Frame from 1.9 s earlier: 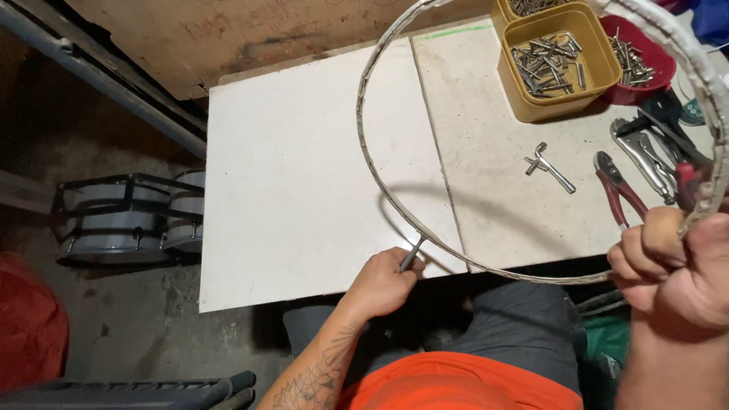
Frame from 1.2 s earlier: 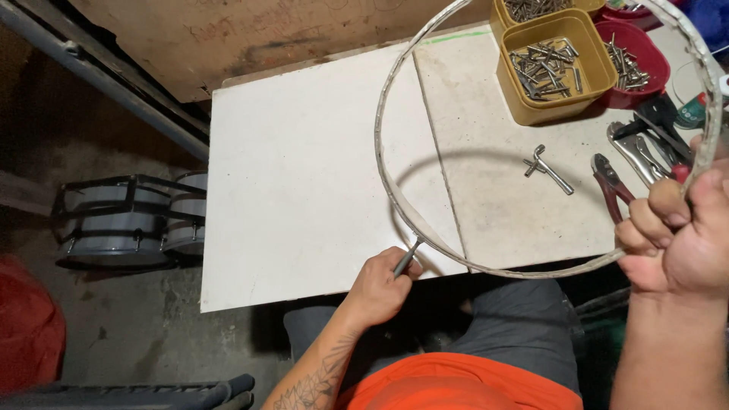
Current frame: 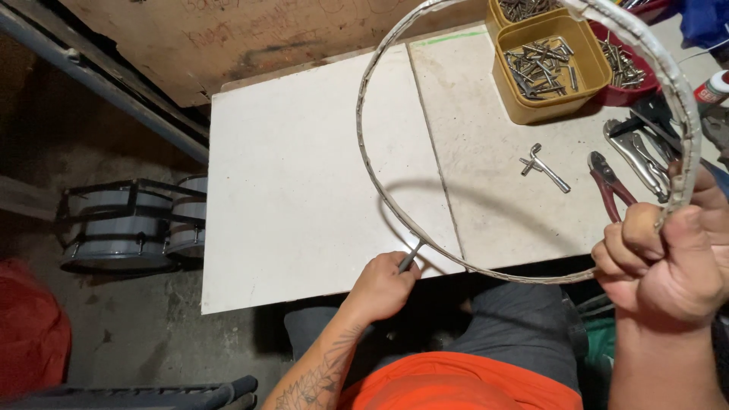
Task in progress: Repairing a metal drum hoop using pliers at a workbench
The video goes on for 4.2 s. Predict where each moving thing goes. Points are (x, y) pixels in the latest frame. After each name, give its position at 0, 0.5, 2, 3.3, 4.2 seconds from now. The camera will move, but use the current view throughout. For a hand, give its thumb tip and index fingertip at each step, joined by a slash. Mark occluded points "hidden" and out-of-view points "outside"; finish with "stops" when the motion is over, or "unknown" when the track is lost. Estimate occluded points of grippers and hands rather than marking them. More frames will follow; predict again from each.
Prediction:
metal drum hoop: (526, 134) (540, 124) (555, 126) (559, 130) (541, 138)
small gray-handled nipper pliers: (409, 257) (408, 262) (416, 261) (421, 268) (421, 260)
left hand: (414, 271)/(407, 283) (401, 282)/(417, 280) (411, 281)/(424, 282) (416, 290)/(434, 276) (419, 281)/(429, 282)
right hand: (690, 215)/(683, 174) (707, 173)/(690, 154) (724, 199)/(695, 216) (721, 194)/(680, 181) (700, 238)/(663, 216)

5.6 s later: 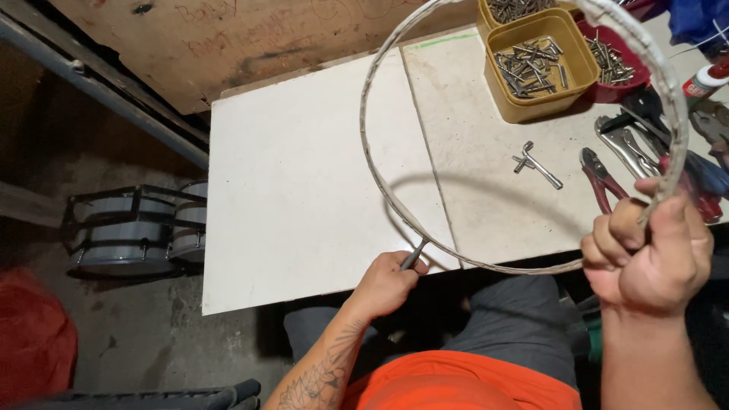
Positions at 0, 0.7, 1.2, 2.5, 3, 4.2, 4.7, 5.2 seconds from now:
metal drum hoop: (524, 128) (534, 118) (521, 122) (556, 115) (545, 123) (536, 111) (535, 119) (517, 126)
left hand: (412, 276)/(424, 274) (409, 279)/(425, 274) (410, 276)/(424, 273) (422, 275)/(435, 272) (422, 269)/(434, 267) (419, 269)/(433, 261) (417, 281)/(433, 266) (418, 275)/(433, 274)
right hand: (677, 198)/(641, 191) (694, 168)/(658, 161) (661, 166)/(634, 155) (721, 167)/(685, 153) (696, 204)/(675, 170) (686, 162)/(666, 144) (679, 172)/(658, 154) (655, 196)/(634, 171)

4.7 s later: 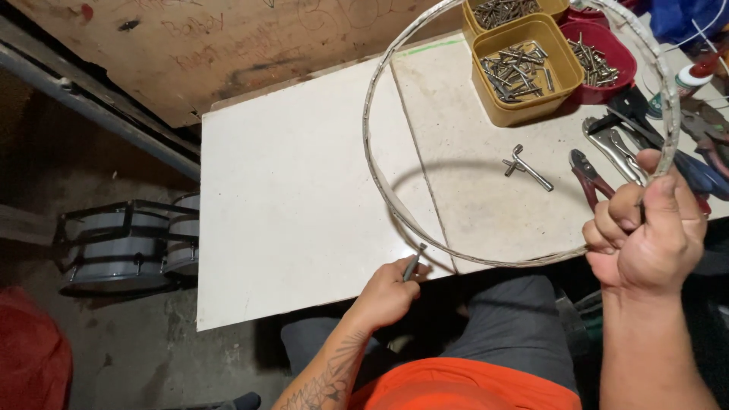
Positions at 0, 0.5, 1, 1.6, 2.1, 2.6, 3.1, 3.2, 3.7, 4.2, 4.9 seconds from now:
metal drum hoop: (521, 125) (502, 134) (497, 135) (511, 125) (506, 141) (504, 160) (482, 208) (479, 210) (474, 203) (519, 133) (516, 132)
small gray-handled nipper pliers: (412, 264) (415, 260) (413, 257) (411, 263) (403, 260) (383, 231) (385, 243) (385, 244) (378, 245) (390, 255) (399, 265)
left hand: (411, 289)/(427, 273) (412, 283)/(427, 281) (412, 276)/(423, 277) (408, 283)/(421, 281) (404, 274)/(410, 280) (398, 266)/(407, 244) (398, 291)/(417, 261) (399, 292)/(418, 262) (391, 292)/(413, 267) (398, 273)/(407, 262) (397, 288)/(411, 273)
right hand: (663, 175)/(642, 158) (641, 200)/(619, 175) (635, 216)/(612, 183) (657, 161)/(630, 148) (639, 162)/(622, 150) (623, 172)/(611, 169) (568, 188)/(545, 193) (566, 190)/(539, 196) (564, 200)/(556, 194) (677, 168)/(651, 161) (680, 176)/(646, 164)

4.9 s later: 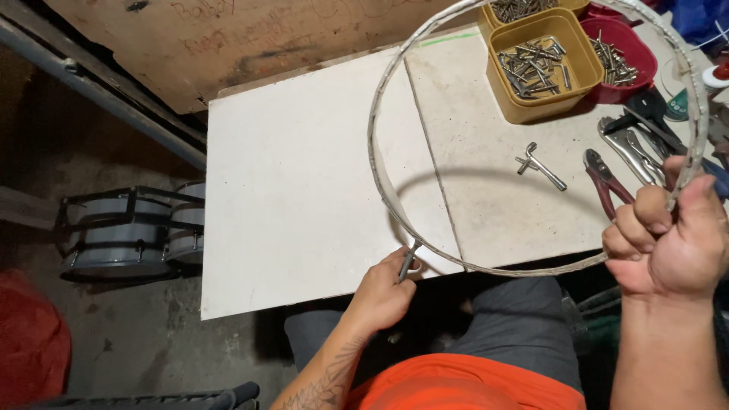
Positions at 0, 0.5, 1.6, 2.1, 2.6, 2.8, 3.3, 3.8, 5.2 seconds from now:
metal drum hoop: (536, 129) (513, 147) (519, 146) (531, 135) (548, 133) (546, 135) (529, 144) (531, 134) (532, 129)
left hand: (405, 284)/(420, 269) (417, 276)/(421, 272) (411, 266)/(413, 277) (414, 266)/(408, 278) (410, 267)/(421, 267) (413, 272)/(426, 268) (426, 267)/(418, 283) (418, 271)/(409, 282) (418, 272)/(416, 280)
right hand: (708, 178)/(672, 165) (675, 218)/(638, 202) (685, 213)/(644, 201) (694, 166)/(661, 160) (708, 183)/(669, 166) (706, 185)/(669, 170) (693, 209)/(654, 193) (702, 186)/(662, 172) (704, 170)/(666, 164)

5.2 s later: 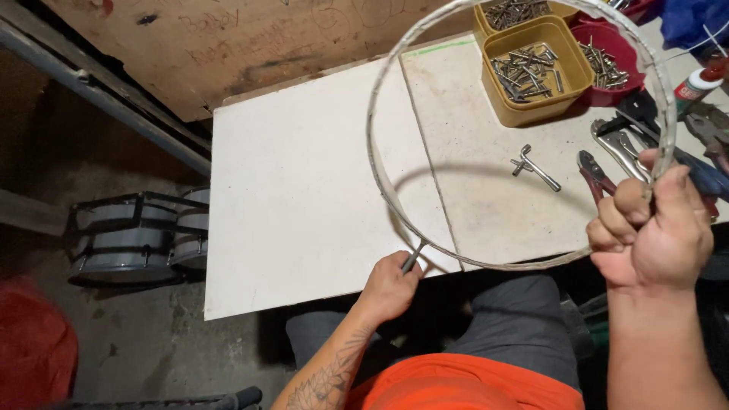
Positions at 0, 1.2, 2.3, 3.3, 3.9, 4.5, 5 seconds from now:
metal drum hoop: (521, 129) (513, 185) (549, 138) (534, 149) (587, 127) (513, 193) (511, 219)
small gray-handled nipper pliers: (411, 259) (380, 234) (431, 269) (415, 253) (408, 245) (412, 235) (412, 256)
left hand: (415, 270)/(414, 278) (391, 272)/(409, 245) (427, 291)/(445, 284) (415, 265)/(413, 275) (406, 266)/(421, 248) (415, 257)/(428, 246) (416, 278)/(429, 267)
right hand: (683, 165)/(648, 160) (635, 186)/(615, 187) (712, 218)/(679, 199) (696, 173)/(713, 136) (718, 117)/(714, 108) (607, 165)/(596, 164) (611, 222)/(602, 212)

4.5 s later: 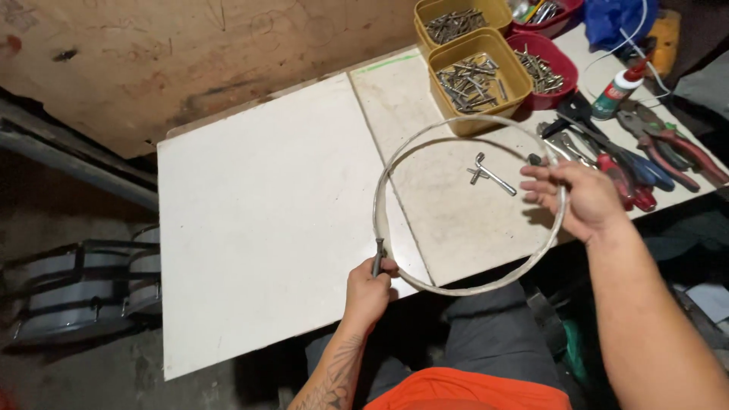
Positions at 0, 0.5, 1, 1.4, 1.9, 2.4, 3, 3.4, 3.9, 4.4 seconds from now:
metal drum hoop: (469, 205) (472, 231) (469, 177) (562, 109) (707, 29) (662, 73) (543, 131) (526, 138) (574, 106) (575, 109)
small gray-handled nipper pliers: (377, 259) (380, 280) (387, 268) (430, 215) (481, 211) (462, 218) (430, 227) (420, 229) (422, 236) (424, 239)
left hand: (382, 281)/(395, 267) (386, 302)/(398, 288) (408, 286)/(405, 271) (448, 232)/(437, 197) (482, 227)/(486, 198) (461, 234)/(470, 212) (427, 247)/(439, 248) (418, 245)/(414, 252) (418, 253)/(430, 252) (420, 256)/(435, 252)
right hand: (552, 170)/(542, 169) (563, 223)/(554, 214) (587, 185)/(560, 172) (715, 134)/(679, 173) outside outside (723, 259)/(674, 292) (684, 261)/(646, 291) outside/(695, 246) outside/(690, 257)

